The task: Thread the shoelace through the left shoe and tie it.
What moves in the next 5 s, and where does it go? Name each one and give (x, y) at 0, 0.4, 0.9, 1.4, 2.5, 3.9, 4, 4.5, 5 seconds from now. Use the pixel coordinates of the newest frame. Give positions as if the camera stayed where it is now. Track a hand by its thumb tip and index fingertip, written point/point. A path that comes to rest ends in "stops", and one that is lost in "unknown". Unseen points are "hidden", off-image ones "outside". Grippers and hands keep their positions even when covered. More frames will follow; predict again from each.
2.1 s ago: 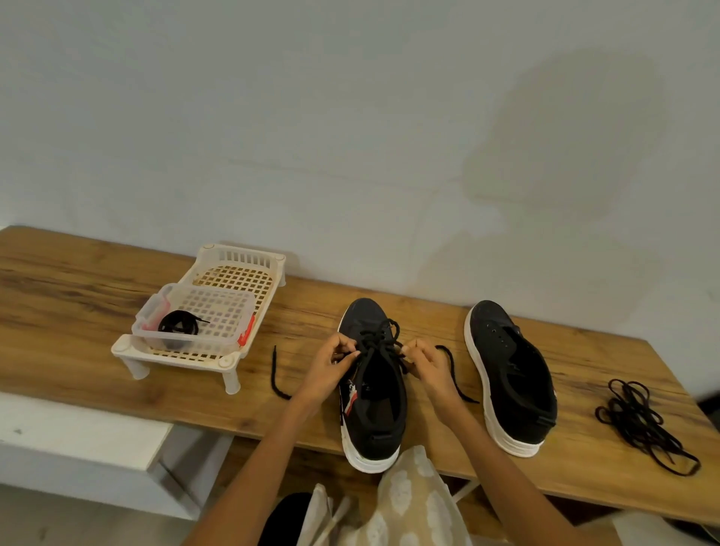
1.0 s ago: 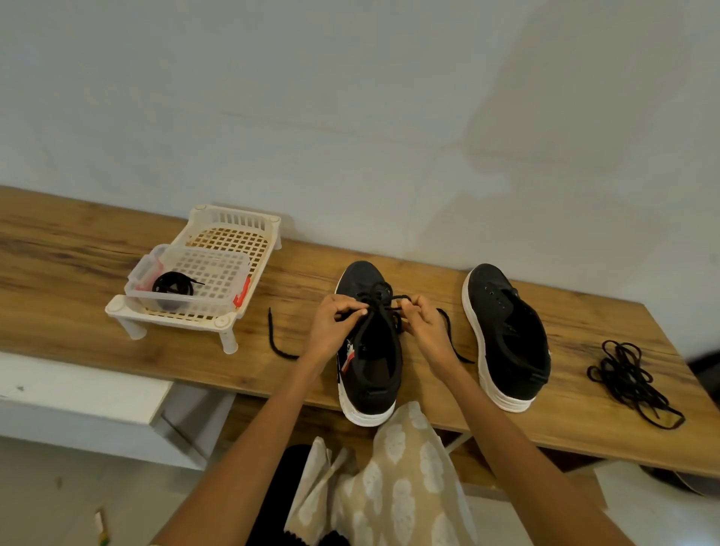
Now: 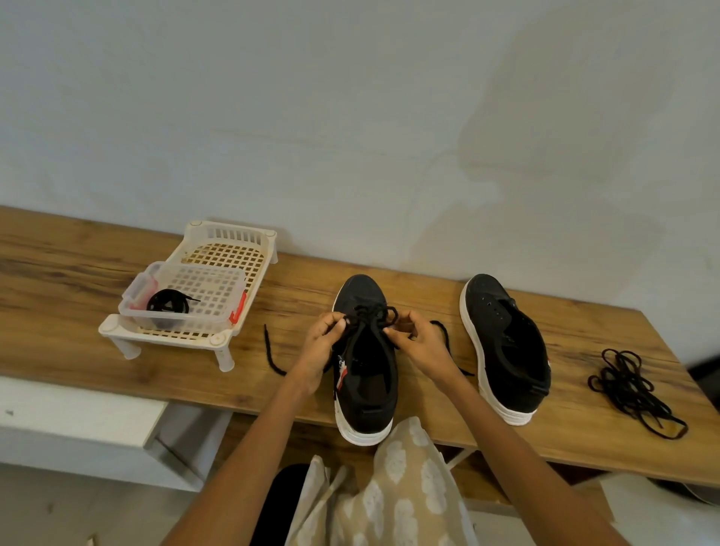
black shoelace: (369, 317) (369, 318) (367, 319) (366, 315) (366, 326) (366, 327) (367, 324) (397, 220) (366, 242)
left hand: (345, 323)/(356, 325) (347, 334)/(356, 315) (337, 323)/(347, 316) (341, 322)/(352, 320) (294, 327)/(303, 319) (343, 330)/(345, 333) (345, 313)/(343, 313) (423, 196)/(420, 206) (371, 172)/(382, 202)
right hand: (385, 329)/(386, 321) (396, 331)/(388, 320) (393, 333)/(386, 325) (384, 320)/(383, 326) (431, 330)/(422, 334) (397, 327)/(395, 337) (397, 323)/(388, 322) (413, 133)/(387, 140) (368, 227)/(367, 241)

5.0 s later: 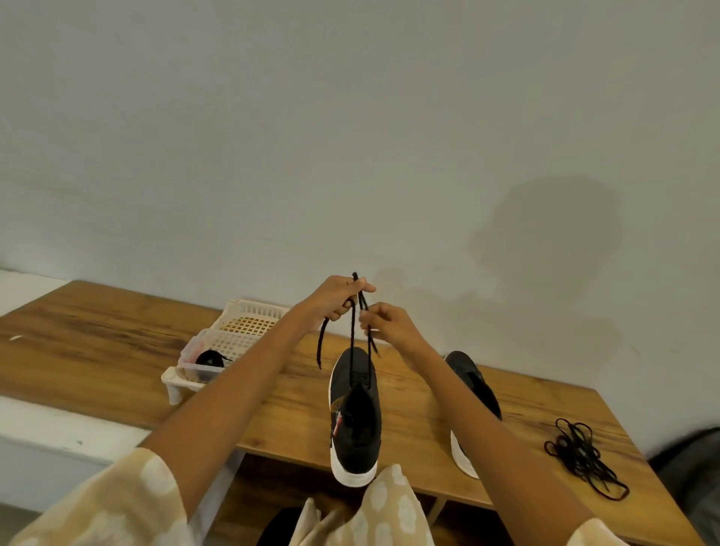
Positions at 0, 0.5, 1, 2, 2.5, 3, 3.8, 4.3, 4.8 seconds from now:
black shoelace: (360, 321) (357, 317) (375, 331) (363, 392) (362, 392) (365, 380) (365, 387) (366, 384) (367, 391)
left hand: (365, 278)/(371, 296) (381, 254)/(360, 277) (373, 320)/(390, 313) (305, 370)/(310, 375) (357, 386)/(355, 382) (352, 376)/(353, 382) (346, 385)/(350, 386) (365, 385)/(360, 383) (362, 384)/(358, 388)
right hand: (362, 311)/(361, 320) (342, 296)/(348, 310) (375, 307)/(378, 299) (462, 394)/(457, 392) (365, 397)/(371, 400) (384, 372)/(384, 376) (386, 392)/(386, 392) (393, 352)/(391, 347) (386, 384)/(390, 413)

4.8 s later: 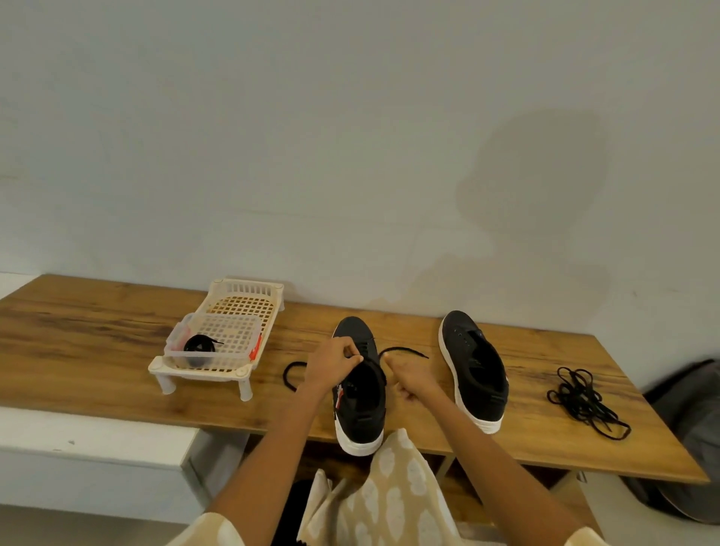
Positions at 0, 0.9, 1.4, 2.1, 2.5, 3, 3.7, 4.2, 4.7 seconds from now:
black shoelace: (367, 360) (353, 349) (347, 347) (354, 357) (356, 354) (354, 353) (358, 356) stops
left hand: (361, 354)/(358, 358) (348, 340)/(339, 356) (345, 324)/(336, 340) (358, 350)/(364, 352) (358, 337)/(364, 352) (320, 315)/(318, 324) (365, 349)/(372, 342) (354, 358)/(364, 359) (362, 351)/(364, 352)
right hand: (386, 351)/(393, 380) (354, 352)/(352, 355) (359, 349)/(355, 361) (367, 349)/(360, 352) (369, 351)/(364, 344) (371, 356)/(364, 352) (370, 358)/(362, 354) (378, 352)/(368, 343) (409, 339)/(404, 338)

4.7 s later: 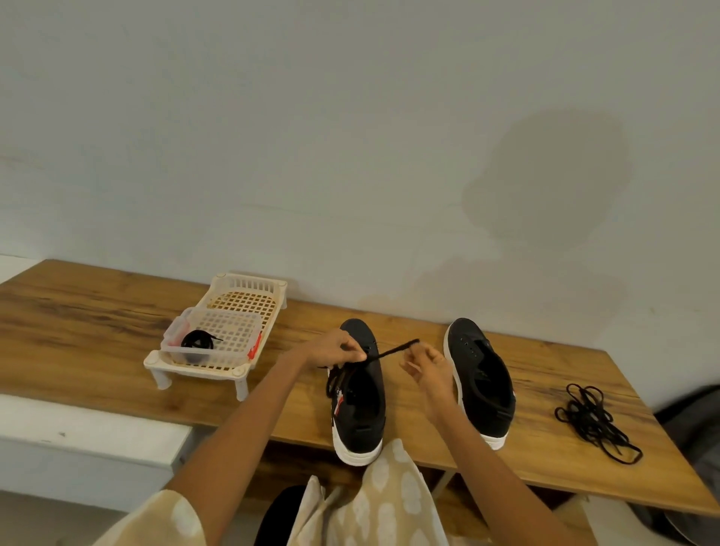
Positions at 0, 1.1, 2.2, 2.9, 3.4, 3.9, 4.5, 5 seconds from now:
right hand: (413, 348)/(408, 346) (375, 364)/(375, 367) (378, 374)/(379, 373) (431, 319)/(423, 340) (372, 364)/(369, 362) (377, 345)/(368, 349) (384, 333)/(382, 336) (374, 371)/(374, 376)

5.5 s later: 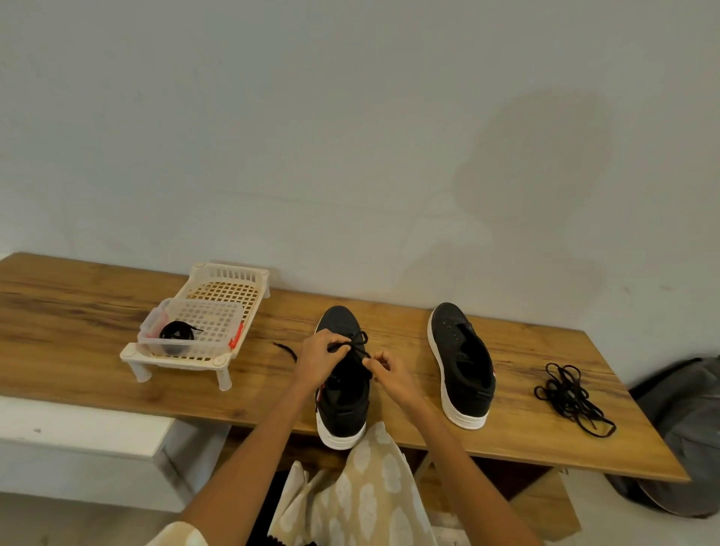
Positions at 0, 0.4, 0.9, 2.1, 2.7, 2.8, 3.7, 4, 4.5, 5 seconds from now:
right hand: (362, 361)/(361, 363) (394, 345)/(387, 358) (366, 357)/(355, 348) (349, 338)/(348, 345) (352, 348)/(347, 348) (353, 345)/(349, 348) (352, 349)/(348, 347) (349, 336)/(347, 346) (367, 329)/(363, 335) (361, 340)/(362, 341)

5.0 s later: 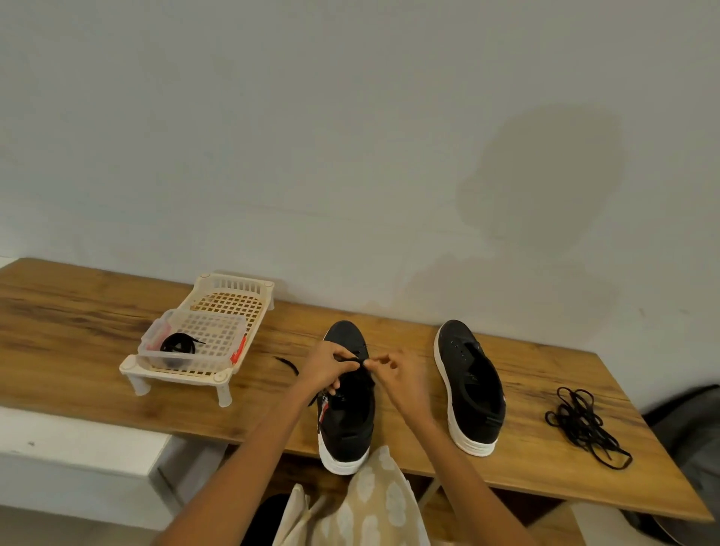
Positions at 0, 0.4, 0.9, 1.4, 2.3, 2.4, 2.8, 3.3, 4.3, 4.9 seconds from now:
black shoelace: (360, 364) (363, 363) (362, 363) (360, 364) (342, 359) (348, 360) (355, 361) (354, 364) (349, 361) (344, 358)
left hand: (356, 364)/(355, 358) (354, 364)/(355, 359) (357, 366)/(358, 363) (356, 366)/(357, 362) (321, 309)/(326, 329) (341, 347)/(343, 360) (346, 367)/(349, 355) (348, 362)/(348, 363) (346, 351)/(351, 361) (340, 364)/(333, 334)
right hand: (367, 359)/(368, 360) (374, 383)/(374, 382) (362, 373)/(366, 367) (361, 378)/(368, 371) (359, 368)/(355, 362) (359, 368)/(356, 363) (359, 368)/(351, 366) (354, 368)/(354, 365) (355, 361)/(356, 359) (348, 361)/(345, 355)

